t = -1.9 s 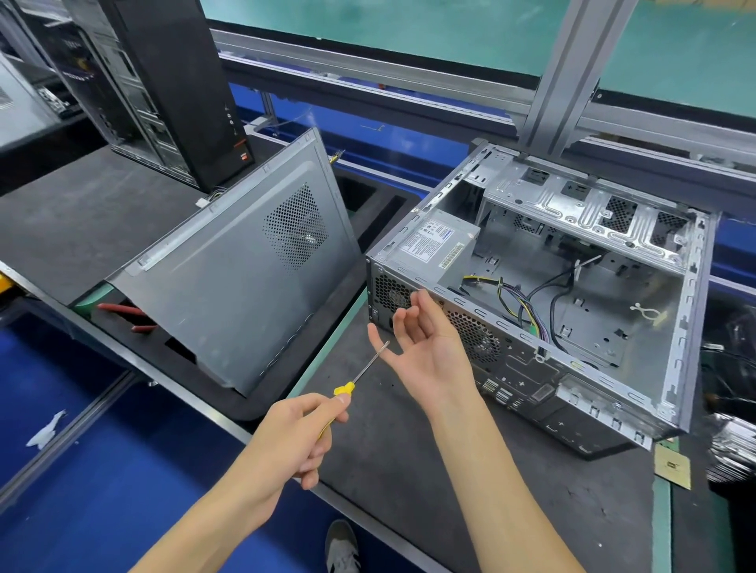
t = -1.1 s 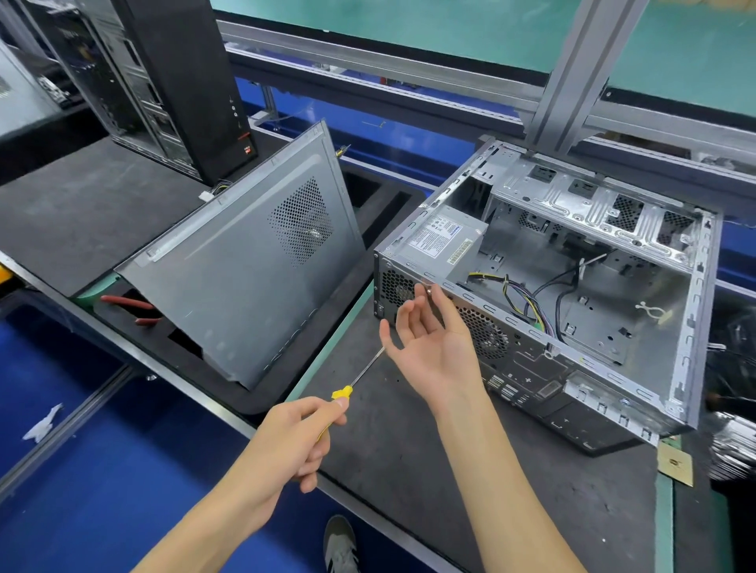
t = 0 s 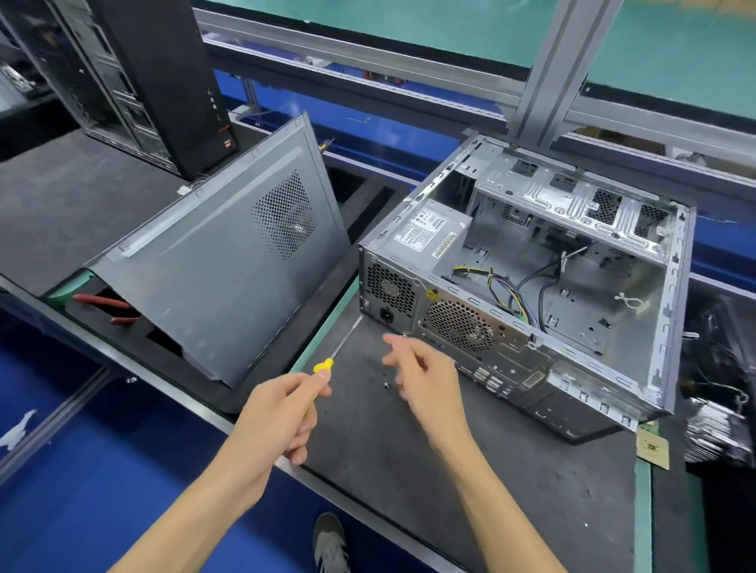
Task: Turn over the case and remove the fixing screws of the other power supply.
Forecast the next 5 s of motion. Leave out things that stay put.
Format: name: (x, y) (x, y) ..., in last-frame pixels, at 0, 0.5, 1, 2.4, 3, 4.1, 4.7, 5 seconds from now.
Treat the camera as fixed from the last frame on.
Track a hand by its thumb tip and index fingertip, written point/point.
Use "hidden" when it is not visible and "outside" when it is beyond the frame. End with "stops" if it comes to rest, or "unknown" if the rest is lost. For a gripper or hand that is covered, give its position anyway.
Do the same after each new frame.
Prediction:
yellow-handled screwdriver: (324, 367) (337, 312) (336, 311) (327, 298) (326, 293) (313, 293) (319, 300) (322, 295)
left hand: (327, 369)/(331, 398) (337, 310)/(351, 330) (333, 310)/(348, 330) (332, 287)/(337, 309) (341, 297)/(322, 317) (301, 272)/(317, 308) (312, 282)/(324, 312) (316, 281)/(325, 310)
right hand: (395, 343)/(381, 341) (364, 270)/(351, 265) (364, 273)/(351, 268) (406, 242)/(452, 208) (358, 277)/(339, 281) (351, 260)/(344, 257) (352, 262)/(343, 261) (358, 259)/(355, 255)

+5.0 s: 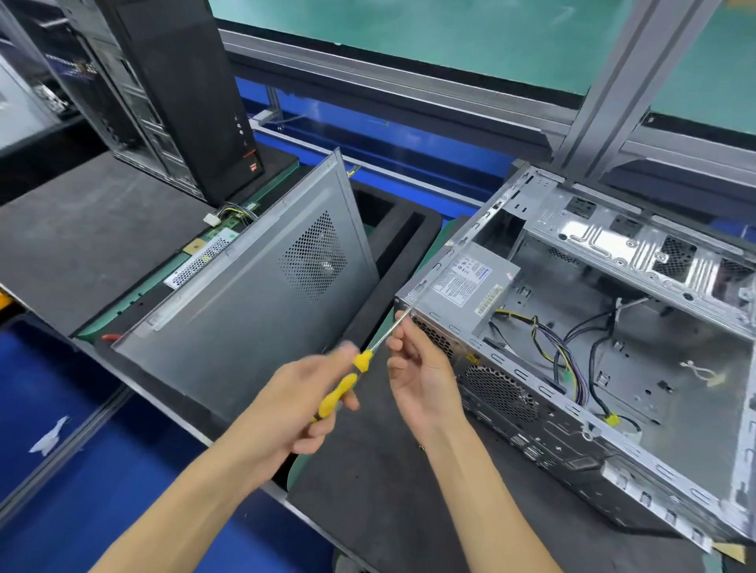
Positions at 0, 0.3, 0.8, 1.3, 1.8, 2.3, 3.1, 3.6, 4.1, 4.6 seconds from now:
yellow-handled screwdriver: (359, 364) (365, 364) (347, 405) (359, 415) (368, 418) (380, 432) (356, 394) (354, 392) (355, 385) (357, 394)
left hand: (353, 350)/(361, 378) (367, 374)/(367, 388) (350, 416)/(349, 433) (363, 427)/(360, 440) (376, 428)/(370, 437) (383, 438)/(374, 444) (354, 397)/(352, 402) (354, 398)/(349, 402) (364, 390)/(352, 393) (355, 376)/(369, 404)
right hand: (397, 321)/(393, 317) (405, 342)/(389, 325) (456, 405)/(438, 407) (473, 449)/(475, 419) (461, 420)/(442, 418) (410, 407)/(396, 422) (433, 314)/(452, 273) (434, 315)/(452, 271) (427, 323)/(449, 274) (430, 331)/(449, 279)

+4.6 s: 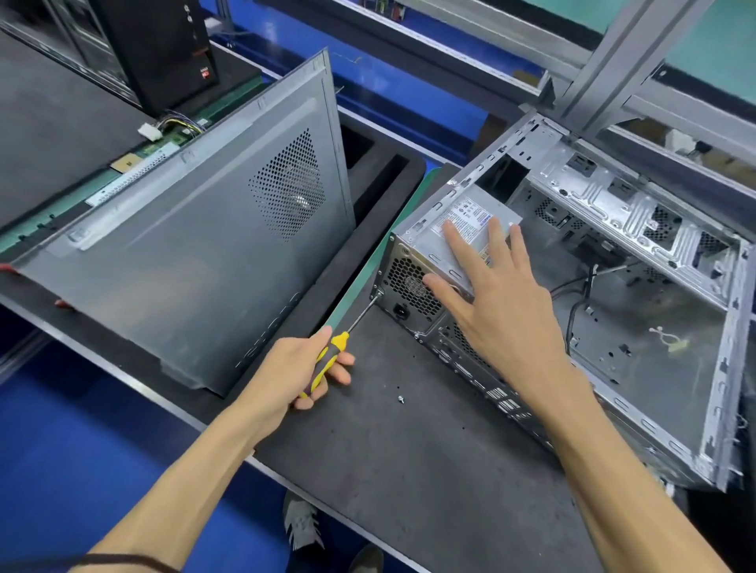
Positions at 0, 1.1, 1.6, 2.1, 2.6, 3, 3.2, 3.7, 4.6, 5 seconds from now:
yellow-handled screwdriver: (335, 345) (335, 341) (331, 341) (329, 337) (333, 341) (349, 421) (374, 440) (413, 458) (383, 362) (373, 374)
small silver screw: (379, 293) (379, 293) (379, 293) (379, 293) (379, 293) (357, 340) (376, 367) (385, 373) (399, 383) (399, 383)
left hand: (334, 325)/(348, 357) (337, 347)/(325, 350) (320, 330)/(333, 352) (319, 334)/(328, 352) (331, 345)/(328, 353) (333, 328)/(347, 309) (368, 359)/(394, 362) (397, 374)/(415, 353) (379, 369)/(383, 352) (363, 384)/(375, 366)
right hand: (430, 277)/(450, 223) (358, 312)/(349, 313) (360, 312)/(350, 311) (357, 309)/(347, 309) (356, 306)/(348, 307) (344, 367)/(337, 373) (370, 386)/(361, 393) (416, 396)/(408, 403) (493, 279)/(498, 250) (494, 281)/(496, 250)

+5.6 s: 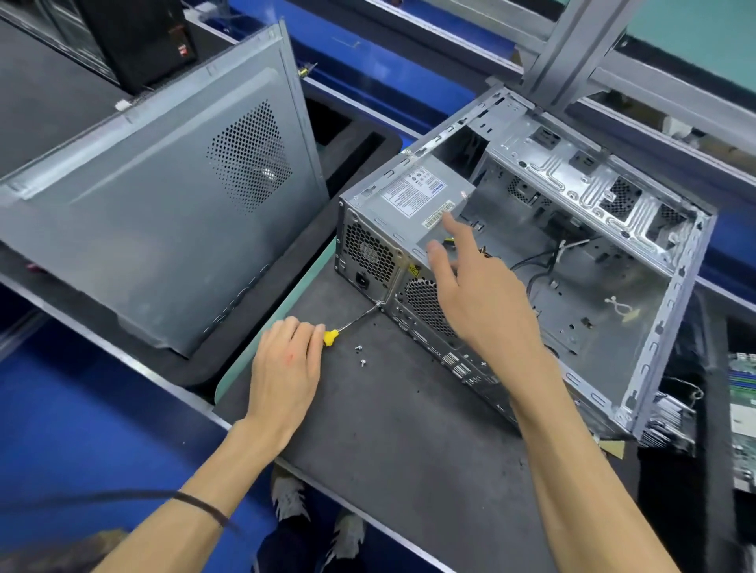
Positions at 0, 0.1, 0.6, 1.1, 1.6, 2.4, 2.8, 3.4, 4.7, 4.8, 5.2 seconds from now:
yellow-handled screwdriver: (330, 338) (333, 340) (331, 345) (338, 346) (356, 333) (347, 351) (338, 342) (340, 347) (339, 343) (347, 342) (338, 336)
left hand: (319, 329)/(314, 346) (324, 332)/(313, 342) (329, 345)/(315, 351) (339, 357)/(323, 358) (354, 339)/(334, 354) (347, 334)/(350, 363) (343, 335)/(339, 350) (331, 330)/(345, 364) (330, 325)/(336, 359) (349, 339)/(334, 347) (344, 342)/(319, 326)
right hand: (435, 243)/(444, 214) (435, 243)/(445, 214) (435, 244)/(447, 213) (434, 243)/(442, 213) (407, 259)/(439, 213) (412, 261)/(444, 209) (411, 260)/(443, 209) (403, 323)/(394, 353) (358, 325)/(351, 322) (356, 323)/(352, 323) (359, 315)/(360, 320)

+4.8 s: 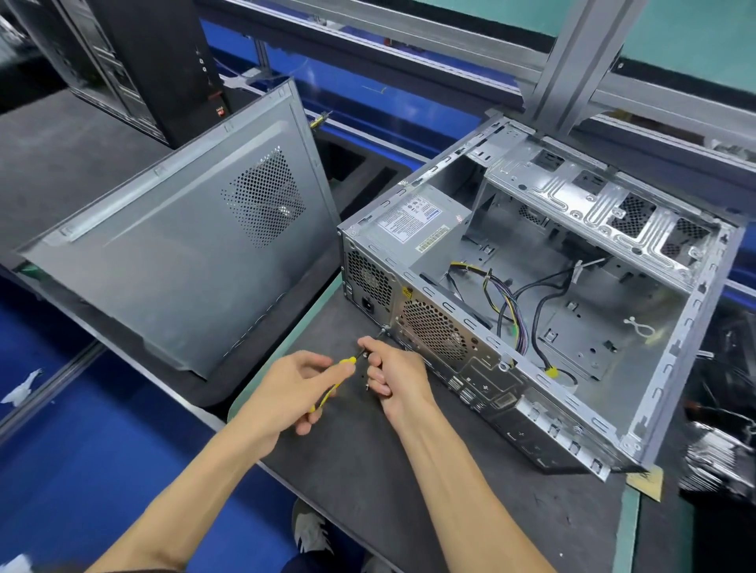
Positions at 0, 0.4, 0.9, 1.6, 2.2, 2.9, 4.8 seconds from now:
yellow-handled screwdriver: (347, 364) (338, 359) (389, 444) (398, 420) (435, 385) (462, 351) (462, 351)
small silver screw: (385, 330) (388, 343) (391, 361) hidden hidden hidden hidden
left hand: (350, 361)/(338, 370) (345, 364)/(323, 349) (378, 343)/(368, 340) (382, 331)/(374, 334) (384, 332)/(375, 338) (378, 391)/(379, 362) unknown
right hand: (362, 347)/(357, 347) (364, 338)/(365, 344) (379, 379)/(379, 419) (397, 390)/(416, 386) (393, 387)/(413, 394) (395, 377)/(410, 399) (561, 256)/(556, 236)

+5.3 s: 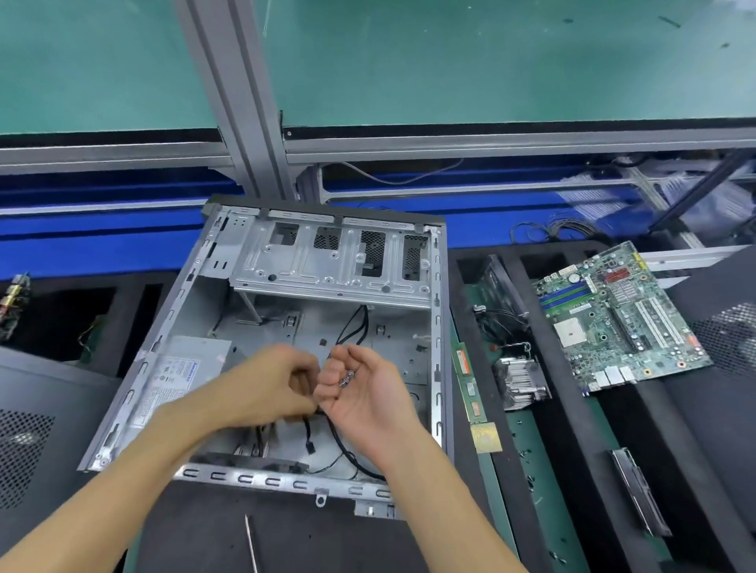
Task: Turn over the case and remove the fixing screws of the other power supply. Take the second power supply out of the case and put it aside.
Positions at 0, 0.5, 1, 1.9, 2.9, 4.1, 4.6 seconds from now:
open metal computer case: (298, 352) (298, 352) (298, 352) (330, 364) (321, 378) stops
grey power supply with cables: (175, 378) (175, 378) (182, 379) (193, 380) (224, 381) hidden outside
left hand: (316, 399)/(317, 397) (519, 392)/(549, 401) (561, 438)/(584, 464) (225, 420)/(197, 355) (255, 377)/(230, 327) unknown
right hand: (340, 348)/(333, 357) (508, 352)/(525, 381) (577, 511)/(553, 529) (210, 489)/(255, 450) (260, 329)/(271, 340) unknown

